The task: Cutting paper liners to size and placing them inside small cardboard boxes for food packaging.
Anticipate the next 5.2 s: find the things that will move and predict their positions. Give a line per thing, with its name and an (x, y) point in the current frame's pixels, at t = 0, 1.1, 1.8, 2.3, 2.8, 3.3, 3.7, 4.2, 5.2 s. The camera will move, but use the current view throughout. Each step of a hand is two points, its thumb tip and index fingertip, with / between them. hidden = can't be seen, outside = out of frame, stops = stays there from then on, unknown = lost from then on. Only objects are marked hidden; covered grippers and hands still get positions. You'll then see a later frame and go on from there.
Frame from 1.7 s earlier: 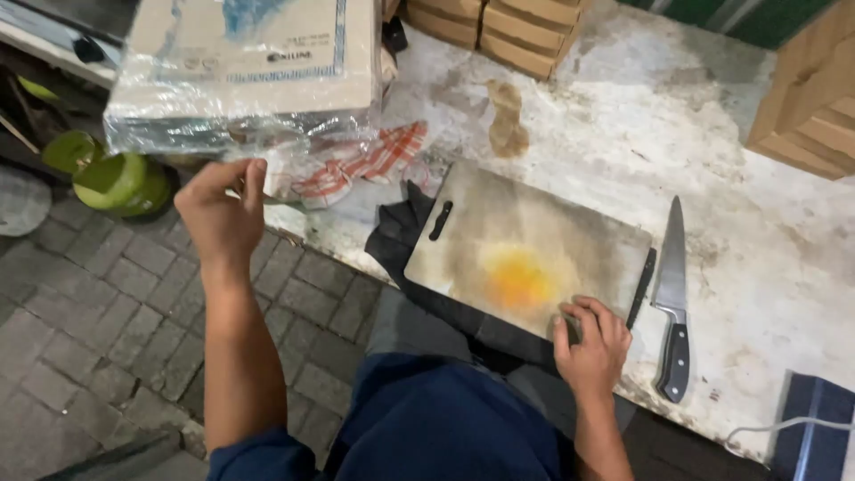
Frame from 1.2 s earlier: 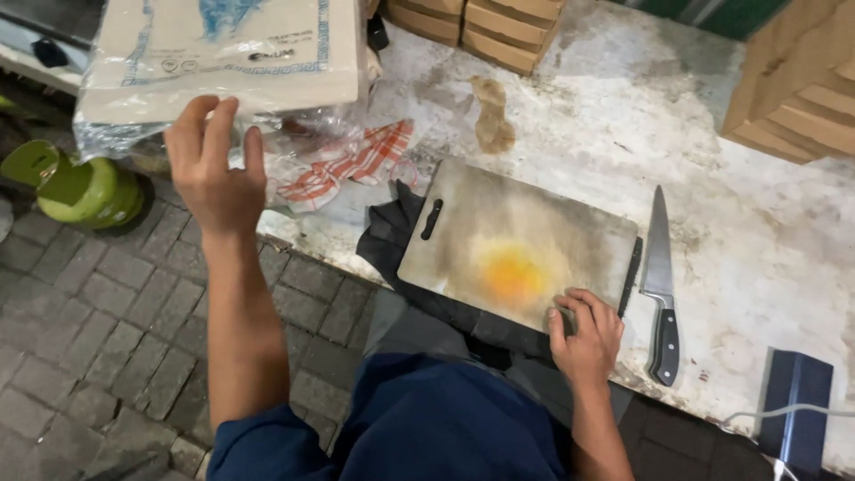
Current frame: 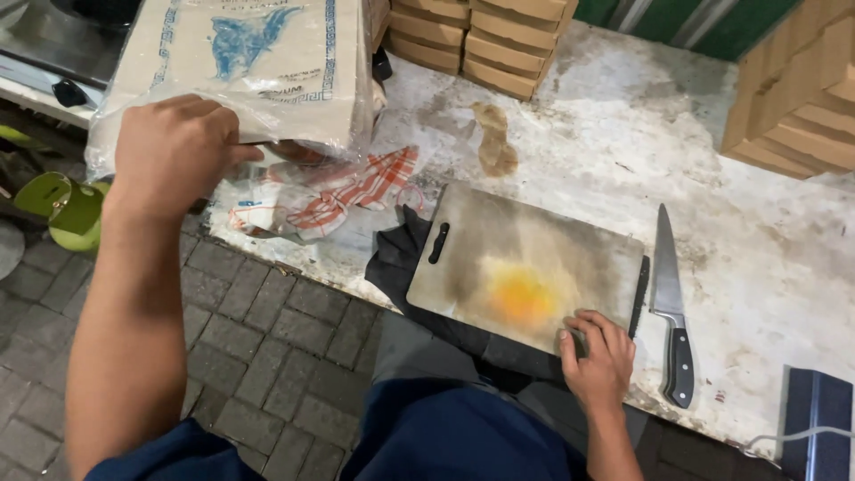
brown paper liner sheet: (227, 131) hidden hidden (589, 245) (549, 285) (542, 305) (549, 280) (539, 275) (537, 275)
right hand: (565, 332)/(566, 325) (565, 332)/(566, 325) (568, 333)/(580, 329) (642, 353)/(663, 343) (594, 379)/(590, 350) (626, 391)/(631, 358) (624, 332)/(653, 319) (616, 316)/(633, 314) (610, 320)/(618, 317)

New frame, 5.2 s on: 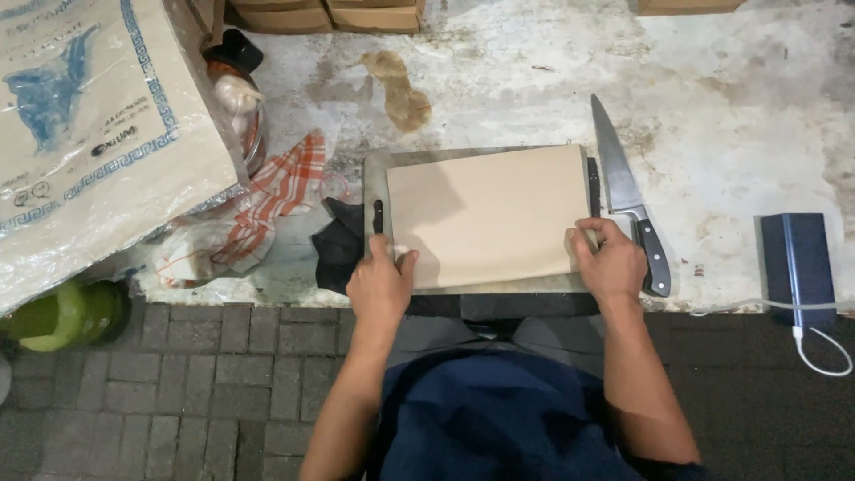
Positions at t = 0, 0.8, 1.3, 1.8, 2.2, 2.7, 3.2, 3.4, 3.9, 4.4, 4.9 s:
brown paper liner sheet: (488, 218) (489, 213) (491, 213) (488, 215) (490, 215) (490, 215) (489, 215) (489, 214) (482, 218) (479, 192) (495, 191)
chef's knife with black handle: (627, 198) (627, 198) (627, 198) (627, 198) (627, 198) (627, 198) (627, 198) (627, 198) (627, 198) (619, 196) (650, 245)
left hand: (415, 257)/(385, 245) (469, 280)/(469, 240) (469, 279)/(466, 239) (468, 277)/(466, 238) (469, 277)/(467, 239) (496, 278)/(468, 236) (425, 295)/(422, 226) (403, 303)/(399, 229) (416, 300)/(420, 286) (480, 295)/(478, 290) (459, 301)/(461, 235)
right hand: (575, 235)/(582, 228) (572, 236)/(589, 215) (477, 280)/(487, 281) (564, 272)/(576, 271) (598, 268)/(608, 272) (505, 279)/(517, 282) (580, 272)/(590, 275) (583, 269)/(595, 272) (590, 265)/(603, 258) (622, 251)/(660, 218) (618, 327)/(632, 296)

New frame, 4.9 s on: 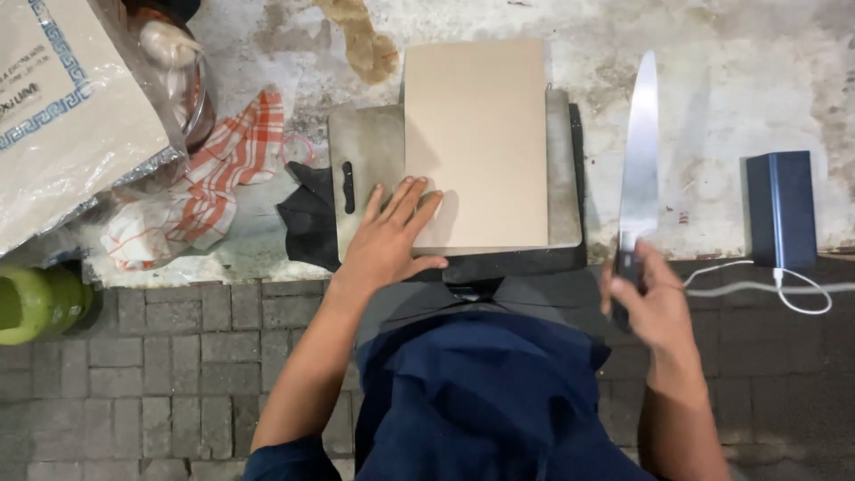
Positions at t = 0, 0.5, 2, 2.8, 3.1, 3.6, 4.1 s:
brown paper liner sheet: (476, 143) (470, 149) (469, 159) (468, 151) (467, 151) (472, 154) (477, 175)
chef's knife with black handle: (639, 194) (561, 340) (527, 261) (535, 259) (540, 270) (540, 260) (556, 291)
left hand: (442, 264)/(441, 194) (445, 245)/(441, 249) (550, 219)/(539, 168) (547, 221)/(535, 166) (546, 224)/(536, 164) (547, 228)/(539, 169) (555, 248)/(545, 191)
right hand: (606, 280)/(620, 249) (597, 404)/(591, 384) (516, 315)/(514, 295) (526, 320)/(527, 297) (528, 324)/(526, 310) (525, 308)/(523, 292) (546, 354)/(545, 327)

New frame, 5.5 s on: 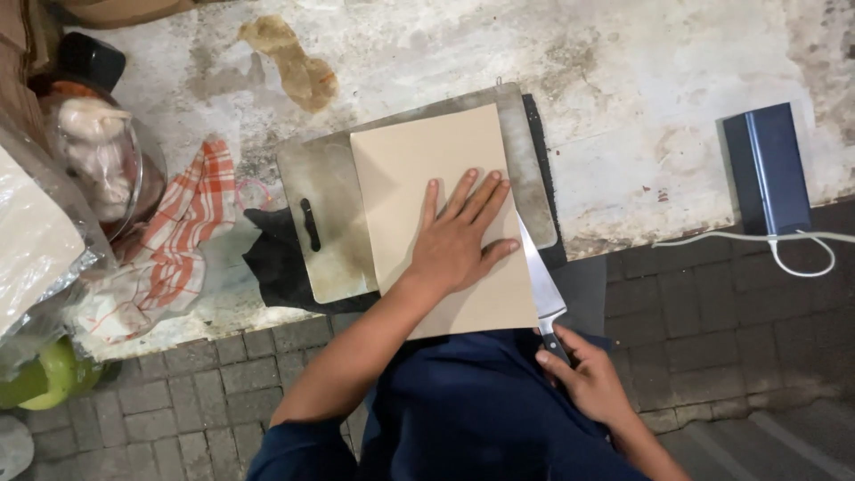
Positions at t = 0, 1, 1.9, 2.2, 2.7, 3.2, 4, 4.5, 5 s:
chef's knife with black handle: (542, 291) (529, 248) (527, 227) (527, 223) (528, 213) (560, 210) (571, 119) (571, 121) (576, 133)
left hand: (518, 245)/(505, 182) (503, 209)/(498, 144) stops
right hand: (541, 352)/(534, 330) (523, 300)/(505, 286) (532, 282)/(515, 264) (533, 279)/(521, 262) (540, 274)/(537, 258) (571, 270)/(569, 253) (602, 184)/(593, 154) (596, 181)/(585, 157) (517, 287)/(518, 252)

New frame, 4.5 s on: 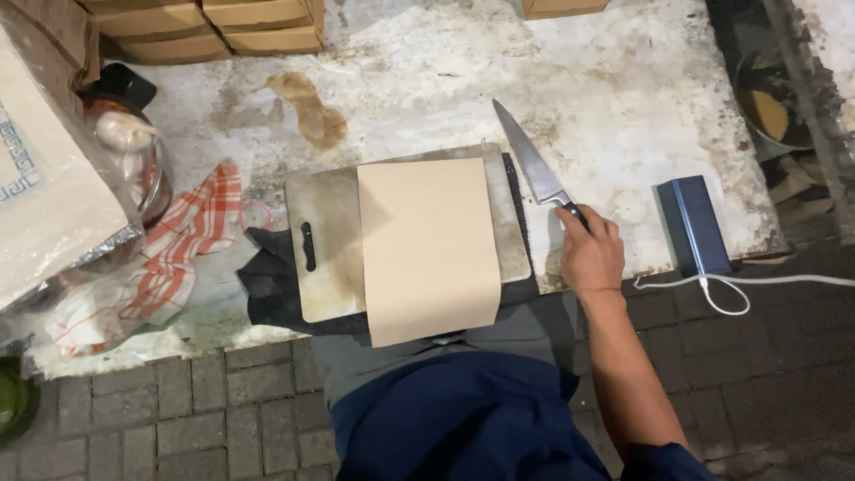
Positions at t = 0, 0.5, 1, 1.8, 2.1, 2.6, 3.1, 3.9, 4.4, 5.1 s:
brown paper liner sheet: (429, 250) (429, 250) (437, 247) (434, 238) (439, 231) stops
right hand: (567, 234)/(558, 213) (506, 314)/(508, 281) (497, 330)/(486, 322) (496, 352)/(502, 292) (503, 273)/(507, 271) (496, 259)/(507, 244) (495, 259)/(496, 251) (494, 259)/(495, 249) (489, 261)/(501, 240) (435, 294)/(444, 277)

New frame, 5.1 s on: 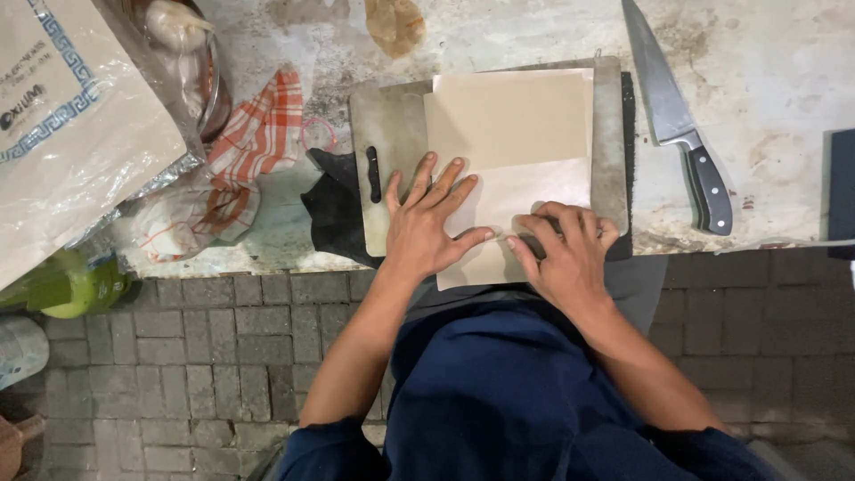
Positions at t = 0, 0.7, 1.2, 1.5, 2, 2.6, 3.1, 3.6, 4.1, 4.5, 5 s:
brown paper liner sheet: (509, 160) (509, 159) (510, 158) (509, 161) (508, 162) (508, 160) (507, 169) (519, 193) (516, 173) (510, 160) (501, 161)
left hand: (496, 233)/(475, 178) (497, 237)/(477, 175) (495, 235)/(478, 176) (497, 235)/(480, 175) (465, 242)/(450, 164) (468, 260)/(465, 199) (465, 250)/(464, 237) (452, 252)/(469, 225) (450, 222)/(457, 212) (454, 203)/(424, 177) (453, 201)/(446, 176)
right hand: (507, 238)/(519, 220) (514, 236)/(537, 218) (631, 222)/(645, 204) (507, 230)/(510, 208) (523, 233)/(528, 206) (602, 241)/(627, 199) (579, 239)/(576, 195) (592, 204)/(576, 191) (594, 187)/(594, 177) (578, 172)/(601, 145) (571, 168)/(579, 155)

